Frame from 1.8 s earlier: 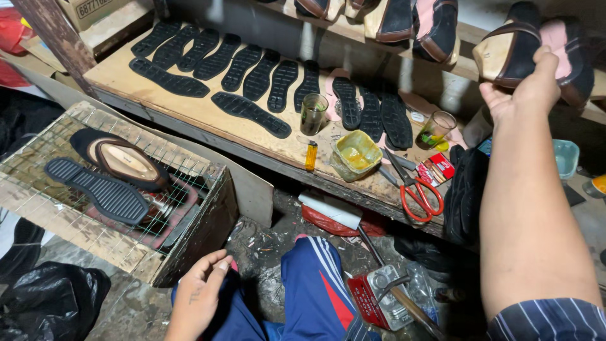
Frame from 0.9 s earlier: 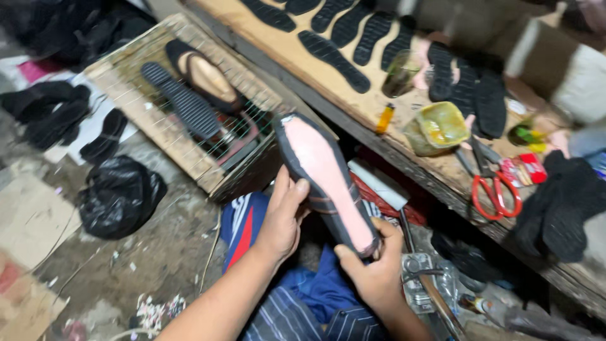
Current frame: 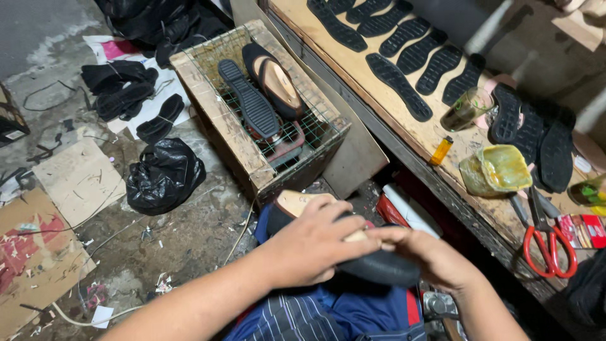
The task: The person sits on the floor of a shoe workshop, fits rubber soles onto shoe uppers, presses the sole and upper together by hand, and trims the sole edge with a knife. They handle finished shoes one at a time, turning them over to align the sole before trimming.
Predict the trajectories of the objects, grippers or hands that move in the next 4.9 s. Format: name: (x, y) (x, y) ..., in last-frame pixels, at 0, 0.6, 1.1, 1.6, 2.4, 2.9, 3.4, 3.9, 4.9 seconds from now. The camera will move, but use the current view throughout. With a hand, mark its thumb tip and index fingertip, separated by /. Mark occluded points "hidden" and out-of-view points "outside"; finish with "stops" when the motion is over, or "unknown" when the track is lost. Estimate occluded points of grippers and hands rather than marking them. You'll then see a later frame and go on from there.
black strap shoe on a wooden last: (341, 242) (368, 204) (363, 157) (279, 69) (277, 78) stops
black strap shoe on a wooden last: (273, 81) (281, 81) (268, 83) (225, 151) (241, 180) (317, 219) (338, 238) (329, 228) (281, 224)
left hand: (332, 265)/(371, 243) (312, 79)/(267, 67) (271, 78)/(261, 64) (209, 143)/(223, 132) (224, 189)/(232, 183) (261, 196)/(293, 175) (333, 197)/(344, 195) (351, 199)/(360, 202) (277, 202)/(298, 205)
right hand: (396, 242)/(360, 236) (381, 238)/(374, 209) (366, 194)/(369, 164) (284, 101)/(297, 60) (283, 111)/(302, 81) (348, 256)/(363, 219) (376, 287)/(410, 263) outside outside

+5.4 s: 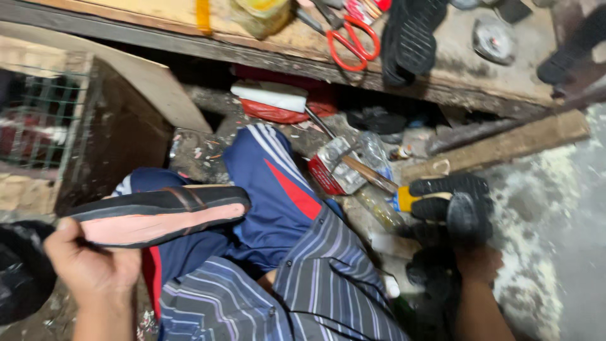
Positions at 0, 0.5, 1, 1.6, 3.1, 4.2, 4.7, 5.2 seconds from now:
black strap shoe on a wooden last: (156, 217) (183, 204) (174, 202) stops
black ribbed rubber sole: outside outside outside outside outside hidden (21, 203) (10, 206)
black ribbed rubber sole: (469, 227) (371, 166) (2, 134) outside outside stops
left hand: (68, 225)/(95, 205) (47, 215)/(33, 207) outside outside outside (9, 165)/(2, 163) (22, 135)/(6, 133) (17, 150)/outside
right hand: (451, 238)/(480, 242) (380, 176)/(380, 157) (95, 125)/(92, 142) (29, 45)/(24, 57) outside (178, 100)/(176, 101) stops

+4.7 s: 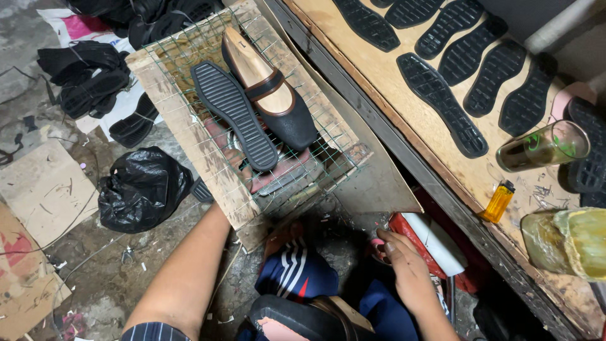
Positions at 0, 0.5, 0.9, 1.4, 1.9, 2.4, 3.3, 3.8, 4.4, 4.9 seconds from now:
black ribbed rubber sole: (203, 189) (196, 185) (198, 182) (209, 172) (219, 162) (228, 152) (229, 141) stops
left hand: (253, 157)/(248, 150) (240, 163)/(238, 144) (247, 157)/(244, 138) (253, 150)/(249, 133) (226, 144)/(224, 133) (208, 163)/(220, 160) (223, 145)/(227, 152) (218, 151)/(227, 151) (215, 155)/(228, 155) (217, 148)/(225, 153)
right hand: (392, 246)/(381, 234) (393, 244)/(381, 233) (394, 242)/(381, 233) (392, 242)/(380, 233) (389, 243)/(378, 233) (386, 244)/(375, 234) (382, 246)/(371, 235) stops

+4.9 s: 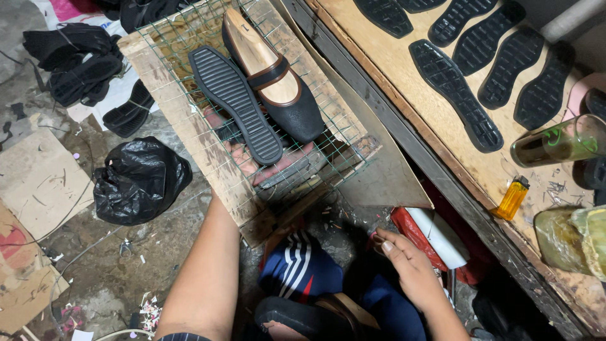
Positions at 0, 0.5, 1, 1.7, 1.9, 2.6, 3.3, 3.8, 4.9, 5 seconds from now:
black strap shoe on a wooden last: (315, 320) (315, 320) (315, 320) (309, 305) (309, 299) (310, 313) (136, 226) (203, 192) hidden hidden
black ribbed rubber sole: (228, 131) (227, 131) (35, 239) (385, 297) (400, 312) (434, 296) outside (357, 337) stops
left hand: (219, 141)/(227, 146) (212, 144)/(228, 136) (39, 271)/(33, 250) outside/(283, 330) outside outside (110, 311)/(115, 288) (201, 214)/(191, 205) (225, 185)/(219, 173) (223, 187)/(216, 176)
right hand: (387, 246)/(379, 233) (388, 246)/(377, 235) (413, 267)/(381, 252) outside/(387, 323) outside outside outside outside/(364, 314) (443, 297)/(417, 273) (444, 297)/(416, 272)

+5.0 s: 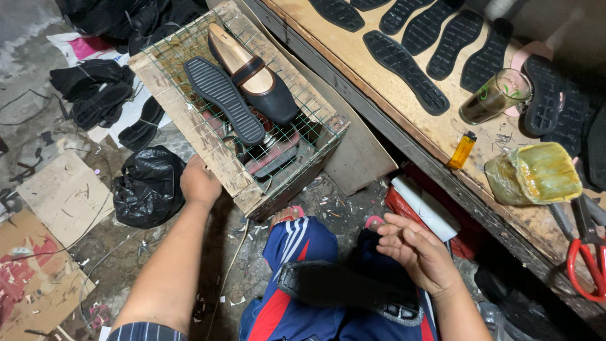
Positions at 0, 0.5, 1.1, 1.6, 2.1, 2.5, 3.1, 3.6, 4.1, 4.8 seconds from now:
black strap shoe on a wooden last: hidden hidden hidden hidden (229, 136) (227, 135) (215, 155) (204, 173) (186, 264) (200, 300)
left hand: (222, 167)/(216, 158) (213, 169)/(211, 158) (233, 144)/(221, 135) (222, 141)/(214, 133) (213, 138)/(214, 128) (209, 144)/(216, 141) (226, 167)/(217, 156) (209, 178)/(202, 171) (171, 297)/(178, 278) (124, 269)/(152, 260)
right hand: (409, 230)/(388, 217) (406, 231)/(387, 218) (411, 228)/(388, 219) (408, 227)/(385, 219) (406, 230)/(385, 220) (404, 230)/(383, 219) (402, 230)/(382, 219) (400, 230)/(381, 218) outside/(222, 266) (265, 304)/(247, 275)

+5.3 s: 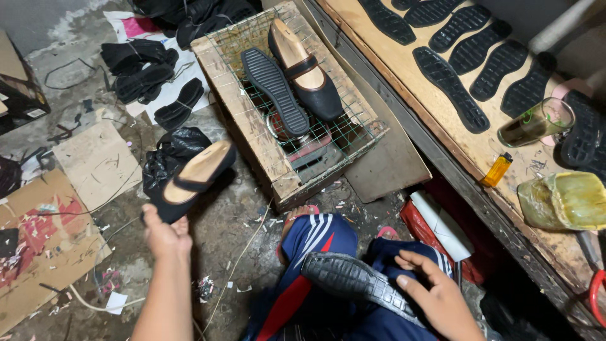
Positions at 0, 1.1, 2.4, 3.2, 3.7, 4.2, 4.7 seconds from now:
black strap shoe on a wooden last: (192, 182) (265, 131) (250, 147) (194, 192) (236, 255) (292, 248) (284, 261)
black ribbed rubber sole: (367, 286) (368, 289) (369, 288) (362, 282) (409, 284) (431, 305) (400, 298)
left hand: (143, 202)/(159, 201) (245, 126)/(263, 121) (233, 132)/(247, 137) (136, 205)/(149, 203) (179, 220)/(207, 200) (232, 195)/(285, 184) (266, 228)/(274, 186)
right hand: (401, 281)/(401, 255) (405, 285)/(403, 254) (409, 282)/(404, 254) (382, 293)/(381, 255) (425, 306)/(406, 278) (462, 324)/(403, 303) (412, 334)/(398, 295)

